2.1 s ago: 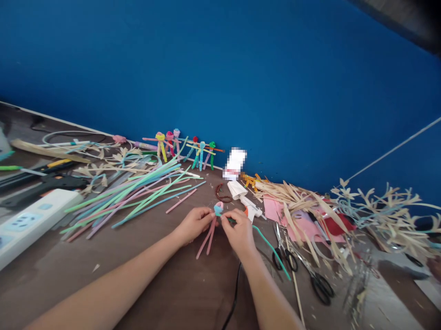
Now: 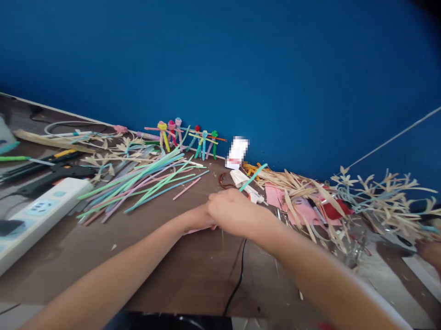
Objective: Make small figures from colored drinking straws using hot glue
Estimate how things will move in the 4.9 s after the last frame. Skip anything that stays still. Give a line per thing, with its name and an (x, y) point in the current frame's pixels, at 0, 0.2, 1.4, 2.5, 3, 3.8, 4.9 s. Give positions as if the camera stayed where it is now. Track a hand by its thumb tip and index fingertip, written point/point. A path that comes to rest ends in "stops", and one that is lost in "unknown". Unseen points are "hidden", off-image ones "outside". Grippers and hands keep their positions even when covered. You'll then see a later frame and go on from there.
pink pipe-cleaner figure with blue head: (205, 225) (210, 214) (215, 203) (214, 202) (218, 204) (236, 197) (224, 209)
teal pipe cleaner: (249, 181) (263, 200) (256, 201) (257, 205) (257, 205) (262, 196) (253, 202)
left hand: (218, 221)/(218, 225) (219, 209)/(217, 214) (219, 196)/(218, 202) (215, 195)/(215, 199) (214, 199)/(218, 199) (216, 193)/(225, 191) (223, 210)/(223, 211)
right hand: (222, 214)/(217, 216) (231, 220)/(222, 220) (232, 204)/(225, 201) (230, 204)/(222, 199) (225, 206)/(220, 205) (238, 197)/(231, 197) (227, 209)/(226, 221)

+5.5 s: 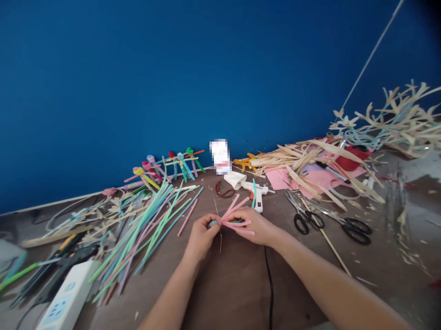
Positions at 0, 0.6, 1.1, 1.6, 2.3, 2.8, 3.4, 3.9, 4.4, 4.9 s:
pink pipe-cleaner figure with blue head: (223, 222) (225, 224) (228, 230) (231, 230) (236, 232) (239, 233) (235, 230) (228, 221) (226, 223) (215, 233)
teal pipe cleaner: (254, 200) (258, 204) (269, 217) (273, 221) (280, 226) (275, 269) (270, 269) (274, 254) (255, 240) (224, 238)
left hand: (222, 222)/(222, 223) (222, 225)/(225, 225) (223, 229)/(227, 229) (225, 231)/(229, 229) (228, 231)/(231, 231) (225, 231)/(232, 231) (223, 229)/(228, 230) (224, 222)/(228, 222) (223, 222)/(225, 227) (216, 232)/(217, 237)
right hand: (232, 227)/(221, 225) (233, 229)/(225, 227) (233, 230)/(231, 231) (232, 225)/(234, 227) (234, 226)/(237, 231) (232, 227)/(239, 228) (228, 223)/(233, 231) (226, 222)/(230, 225) (225, 228)/(230, 232) (223, 243)/(221, 244)

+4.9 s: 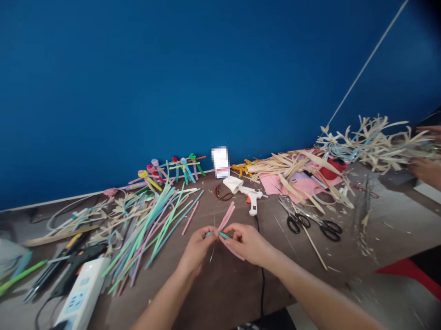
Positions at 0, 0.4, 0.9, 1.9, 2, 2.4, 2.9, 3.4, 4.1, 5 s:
pink pipe-cleaner figure with blue head: (219, 233) (218, 237) (203, 236) (198, 232) (200, 234) (206, 238) (216, 241) (218, 241) (222, 244) (223, 236)
teal pipe cleaner: (227, 237) (228, 245) (226, 253) (237, 227) (235, 220) (236, 216) (269, 241) (265, 243) (265, 260) (275, 282)
left hand: (220, 232)/(221, 236) (219, 235)/(219, 241) (203, 232)/(202, 235) (197, 230)/(198, 231) (199, 232)/(200, 234) (206, 237)/(205, 241) (218, 243)/(219, 247) (218, 245)/(221, 248) (218, 244)/(220, 243) (215, 236)/(220, 237)
right hand: (226, 242)/(224, 242) (225, 248)/(229, 254) (225, 265)/(225, 276) (236, 243)/(227, 240) (229, 241)/(221, 239) (225, 255)/(225, 262) (224, 246)/(221, 246) (227, 248)/(224, 247) (227, 236)/(226, 240) (224, 245)/(226, 259)

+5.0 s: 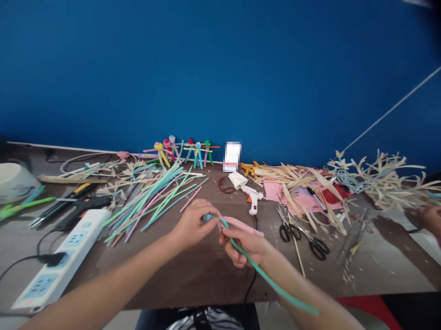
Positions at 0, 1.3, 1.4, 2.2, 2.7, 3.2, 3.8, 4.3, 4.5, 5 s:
pink pipe-cleaner figure with blue head: (223, 221) (226, 232) (225, 227) (221, 219) (220, 218) (217, 224) (223, 223) (218, 218) (217, 229) (223, 225)
teal pipe cleaner: (262, 273) (272, 250) (270, 252) (271, 258) (221, 221) (265, 249) (222, 222) (267, 249) (230, 223) (256, 255)
left hand: (217, 218)/(220, 221) (220, 231)/(221, 233) (220, 226)/(220, 229) (218, 219)/(220, 220) (215, 219)/(218, 218) (213, 222)/(216, 222) (218, 222)/(219, 224) (214, 219)/(218, 219) (216, 227)/(220, 229) (220, 223)/(220, 226)
right hand: (222, 229)/(221, 242) (227, 228)/(233, 236) (226, 230)/(233, 239) (221, 224)/(218, 223) (220, 222)/(216, 222) (224, 229)/(220, 228) (223, 225)/(225, 237) (221, 233)/(220, 235) (228, 222)/(227, 227) (223, 229)/(228, 242)

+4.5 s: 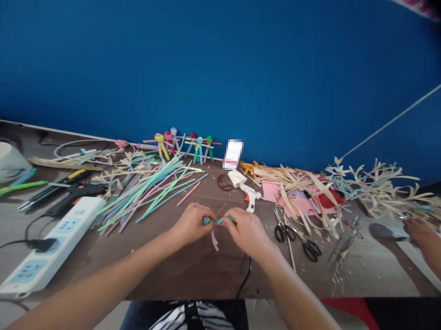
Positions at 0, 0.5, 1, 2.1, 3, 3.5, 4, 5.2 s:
pink pipe-cleaner figure with blue head: (215, 225) (221, 221) (215, 227) (217, 231) (216, 231) (210, 213) (215, 230) (216, 220)
teal pipe cleaner: (228, 220) (252, 253) (225, 227) (233, 221) (256, 252) (231, 259) (222, 222) (218, 220)
left hand: (214, 223)/(217, 225) (218, 219)/(218, 222) (214, 225)/(217, 226) (215, 228)/(217, 229) (212, 228)/(215, 230) (206, 213)/(208, 213) (211, 228)/(214, 228) (217, 221)/(214, 222)
right hand: (226, 219)/(225, 223) (221, 225)/(225, 239) (225, 229)/(221, 231) (227, 221)/(224, 225) (224, 222)/(221, 226) (211, 230)/(206, 234) (225, 220)/(217, 220) (219, 218)/(215, 228)

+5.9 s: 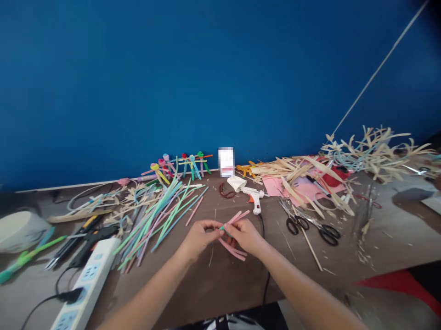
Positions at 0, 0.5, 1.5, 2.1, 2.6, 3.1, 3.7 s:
teal pipe cleaner: (225, 230) (230, 234) (235, 234) (243, 242) (241, 239) (241, 242) (237, 242)
left hand: (224, 231)/(225, 229) (222, 227)/(223, 230) (224, 228)/(224, 229) (224, 229)/(224, 232) (220, 232)/(220, 232) (219, 235)/(220, 236) (221, 237)/(221, 239)
right hand: (224, 225)/(225, 237) (225, 225)/(225, 230) (228, 221)/(227, 222) (232, 217)/(229, 216) (242, 213)/(240, 214) (241, 214)/(240, 218) (233, 219)/(229, 224)

